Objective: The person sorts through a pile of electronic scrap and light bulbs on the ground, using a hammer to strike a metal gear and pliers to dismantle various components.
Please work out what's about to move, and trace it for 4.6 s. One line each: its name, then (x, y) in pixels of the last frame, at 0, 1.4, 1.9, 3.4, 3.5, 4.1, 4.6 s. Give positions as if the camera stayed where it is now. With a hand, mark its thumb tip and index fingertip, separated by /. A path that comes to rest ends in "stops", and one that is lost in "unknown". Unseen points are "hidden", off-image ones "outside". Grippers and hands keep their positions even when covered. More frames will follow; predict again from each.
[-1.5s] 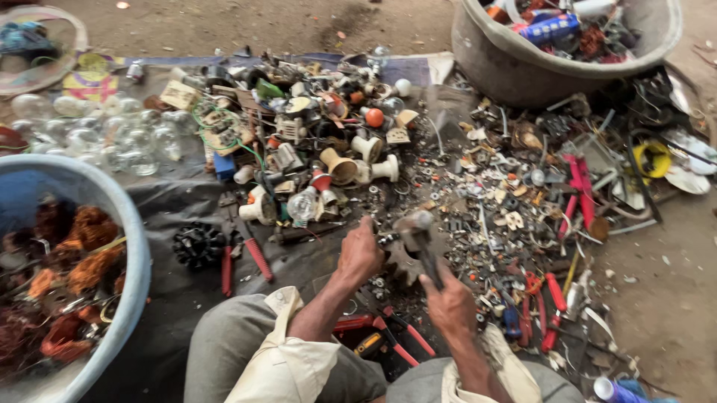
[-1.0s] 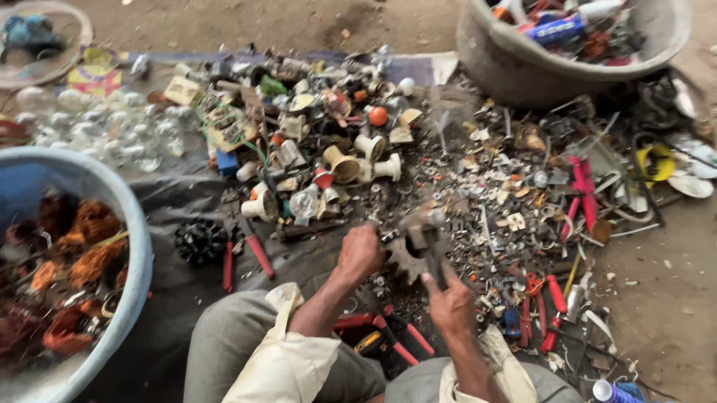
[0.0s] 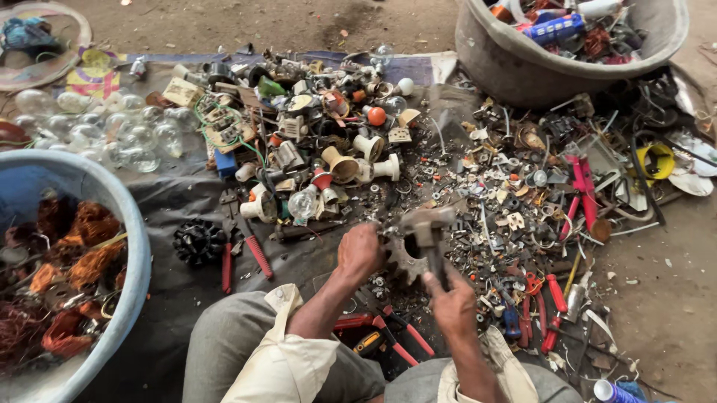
steel hammer: (432, 255) (436, 269) (436, 264) (450, 269) stops
small metal socket piece: (388, 233) (392, 222) (389, 216) (399, 253) stops
left hand: (376, 243)/(378, 233) (397, 223)/(392, 216) (390, 220)/(389, 216) (393, 251)/(398, 245) (378, 233)/(380, 224) (324, 214)/(337, 209) (390, 260)/(393, 240)
right hand: (426, 275)/(435, 259) (421, 284)/(440, 275) (428, 270)/(442, 259) (420, 251)/(398, 249) (423, 249)/(396, 249) (328, 256)/(328, 235) (411, 270)/(408, 259)

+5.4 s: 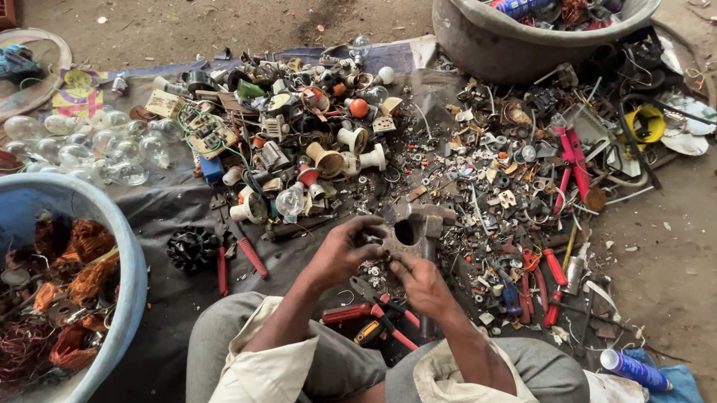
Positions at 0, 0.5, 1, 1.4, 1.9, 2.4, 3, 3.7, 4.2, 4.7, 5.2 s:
steel hammer: (430, 251) (430, 251) (427, 259) (421, 253) (408, 252) (403, 248) (401, 245) (392, 245) (392, 245) (393, 243) (400, 233)
small metal socket piece: (383, 249) (383, 249) (376, 235) (377, 234) (372, 228) (375, 228) (379, 226) (379, 226) (380, 227) (378, 225) (389, 243)
left hand: (379, 250)/(381, 227) (386, 241)/(386, 239) (369, 235)/(367, 231) (367, 235)/(365, 230) (366, 233)/(364, 227) (364, 236)/(364, 231) (361, 237)/(363, 235) (361, 236)/(364, 236) (361, 236)/(365, 244) (360, 237)/(367, 237) (374, 244)/(384, 239)
right hand: (391, 263)/(387, 262) (390, 260)/(383, 259) (415, 266)/(440, 258) (411, 263)/(415, 258) (411, 272)/(427, 247) (411, 271)/(427, 244) (413, 268)/(426, 243) (417, 271)/(435, 241) (416, 270)/(431, 248) (425, 261)/(419, 262) (412, 256)/(418, 234)

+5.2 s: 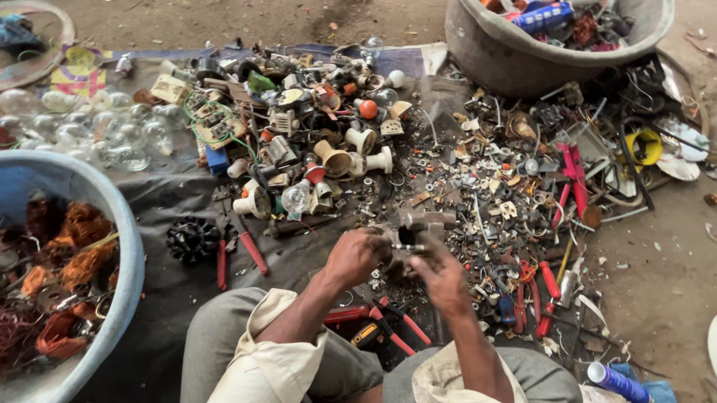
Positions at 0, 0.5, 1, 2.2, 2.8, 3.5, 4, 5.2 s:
steel hammer: (435, 233) (435, 233) (435, 233) (435, 233) (444, 253) (464, 254) stops
red bulb holder: (315, 174) (315, 174) (315, 174) (315, 174) (315, 174) (315, 174) (315, 174) (329, 173)
left hand: (382, 245)/(391, 241) (381, 241)/(382, 234) (366, 215)/(364, 207) (368, 208)/(361, 199) (358, 210)/(350, 203) (357, 217)/(364, 220) (414, 244)/(415, 242) (342, 192)/(330, 187)
right hand: (419, 260)/(425, 237) (448, 243)/(426, 239) (389, 269)/(392, 260) (614, 83)/(617, 75) (429, 282)/(443, 270) (441, 277)/(463, 258) (440, 279)/(461, 256) (439, 284)/(450, 260)

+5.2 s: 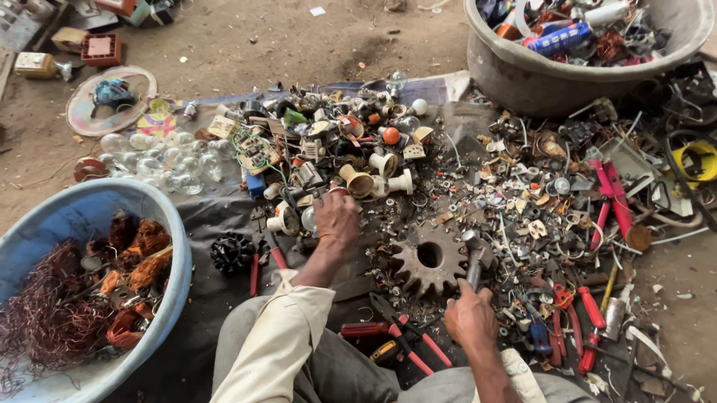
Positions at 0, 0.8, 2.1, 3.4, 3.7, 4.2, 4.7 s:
steel hammer: (474, 271) (462, 258) stops
red bulb holder: (337, 193) (411, 269) (407, 265) (409, 265) (408, 259) (404, 271) (388, 271)
thin metal ring: hidden (409, 270) (409, 268) (413, 268) (405, 259) (410, 266) (422, 262)
left hand: (352, 211)/(341, 206) (399, 264)/(404, 254) (404, 271)/(406, 262) (406, 272)/(406, 264) (398, 262)/(404, 255) (400, 262)/(407, 265) (388, 249)/(392, 258)
right hand: (450, 301)/(462, 278) (431, 271)/(422, 272) (433, 269)/(424, 270) (432, 269)/(424, 265) (447, 264)/(438, 264) (414, 281)/(411, 264) (420, 278)/(416, 284)

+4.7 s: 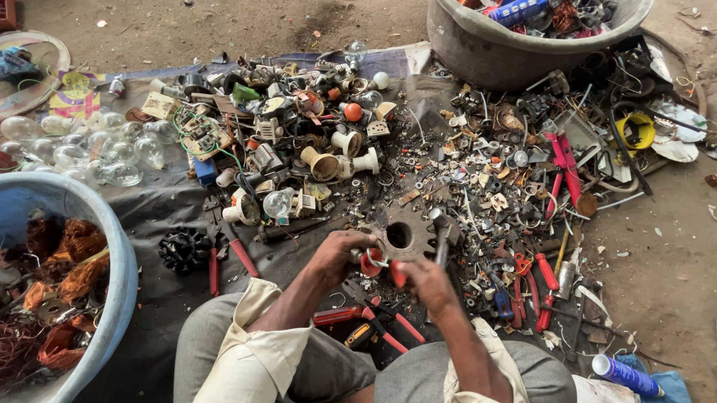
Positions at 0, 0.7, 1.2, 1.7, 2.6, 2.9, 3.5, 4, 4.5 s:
red bulb holder: (375, 262) (364, 240) (362, 226) (365, 223) (387, 239) (363, 232) (353, 225) (371, 240) (379, 248)
thin metal ring: (406, 249) (421, 243) hidden hidden (402, 261) (410, 287) (395, 281) (398, 271) hidden
left hand: (371, 237)/(374, 246) (365, 229)/(368, 231) (358, 213)/(363, 215) (358, 207)/(366, 213) (370, 238)/(378, 232) (353, 215)/(362, 219) (350, 218)/(350, 215) (371, 238)/(378, 232) (393, 263)/(383, 224)
right hand: (403, 265)/(398, 270) (437, 245)/(432, 247) (459, 193)/(459, 197) (461, 190)/(460, 190) (397, 248)/(398, 250) (395, 279)/(397, 279) (384, 270)/(395, 246) (396, 249)/(395, 250) (399, 243)/(389, 259)

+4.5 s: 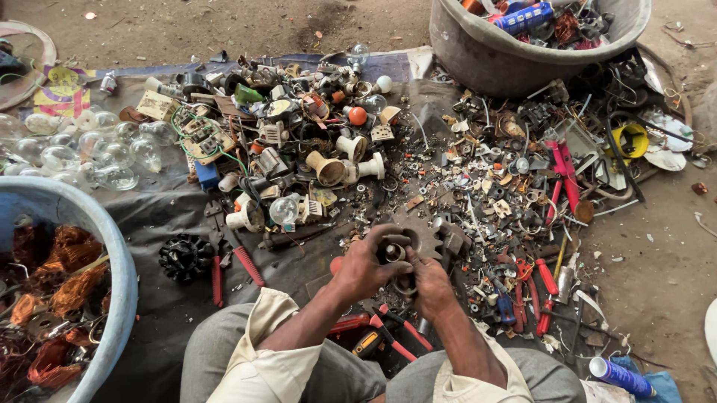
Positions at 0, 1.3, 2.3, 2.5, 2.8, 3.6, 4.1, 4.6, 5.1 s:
red bulb holder: (392, 252) (393, 228) hidden hidden hidden (375, 251) (373, 253) (367, 244) (370, 241)
thin metal ring: hidden (410, 267) (405, 245) (395, 233) (381, 220) (390, 236) (394, 235) (407, 238) hidden
left hand: (408, 268)/(398, 228) (384, 229)/(394, 218) (390, 242)/(394, 246) (382, 230)/(386, 234) (370, 219)/(372, 221) (380, 231)/(386, 235) (379, 228)/(391, 237) (358, 213)/(378, 228) (373, 220)/(378, 229)
right hand: (411, 246)/(401, 263) (439, 236)/(412, 251) (422, 242)/(414, 233) (446, 226)/(419, 227) (433, 237)/(419, 227) (407, 248)/(408, 237) (400, 250)/(403, 234) (422, 239)/(419, 234) (462, 206)/(459, 197)

